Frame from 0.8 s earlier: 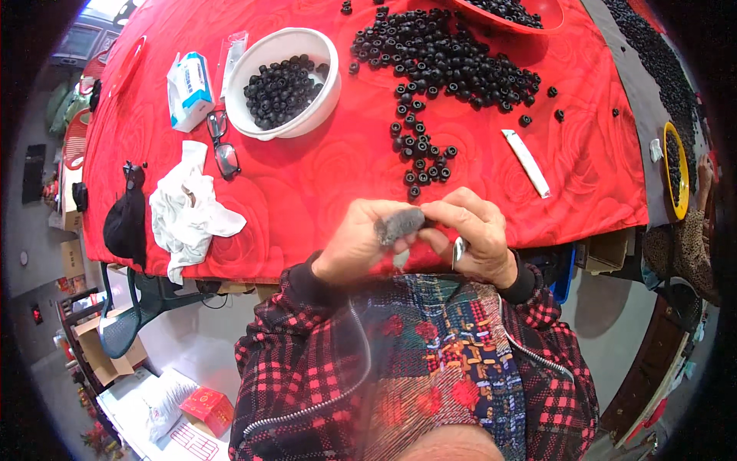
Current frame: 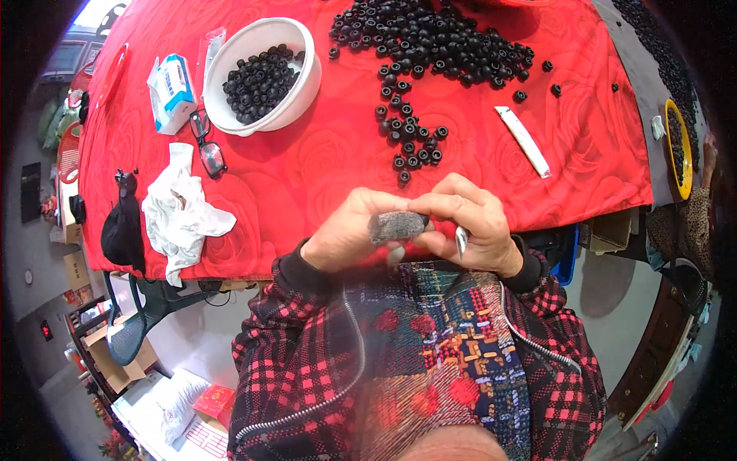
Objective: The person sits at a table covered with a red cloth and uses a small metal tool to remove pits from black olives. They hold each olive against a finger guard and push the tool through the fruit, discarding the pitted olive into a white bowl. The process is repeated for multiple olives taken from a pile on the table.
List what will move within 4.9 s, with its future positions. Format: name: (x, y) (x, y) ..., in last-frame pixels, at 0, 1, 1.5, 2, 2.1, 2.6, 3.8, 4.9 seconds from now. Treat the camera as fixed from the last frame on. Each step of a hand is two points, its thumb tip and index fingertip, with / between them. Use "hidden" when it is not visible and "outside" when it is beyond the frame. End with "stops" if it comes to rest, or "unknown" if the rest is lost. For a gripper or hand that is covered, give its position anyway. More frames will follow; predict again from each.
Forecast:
small metal blade tool: (461, 240) (461, 269) (450, 201) (440, 201) (439, 202) (433, 205) (442, 194) (463, 212)
black olive: (425, 220) (413, 207) (421, 216) (426, 215) (426, 216) (423, 220) (413, 194) (416, 214)
left hand: (410, 227)/(419, 226) (408, 223)/(421, 202) (413, 228)/(427, 207) (414, 223)/(428, 204) (415, 222)/(427, 205) (407, 221)/(423, 209) (402, 208)/(406, 180) (398, 220)/(420, 205)
right hand: (416, 232)/(417, 201) (434, 240)/(435, 216) (457, 206)/(448, 198) (447, 208)/(443, 199) (445, 208)/(442, 199) (439, 211)/(435, 203) (411, 207)/(418, 187) (455, 225)/(447, 202)

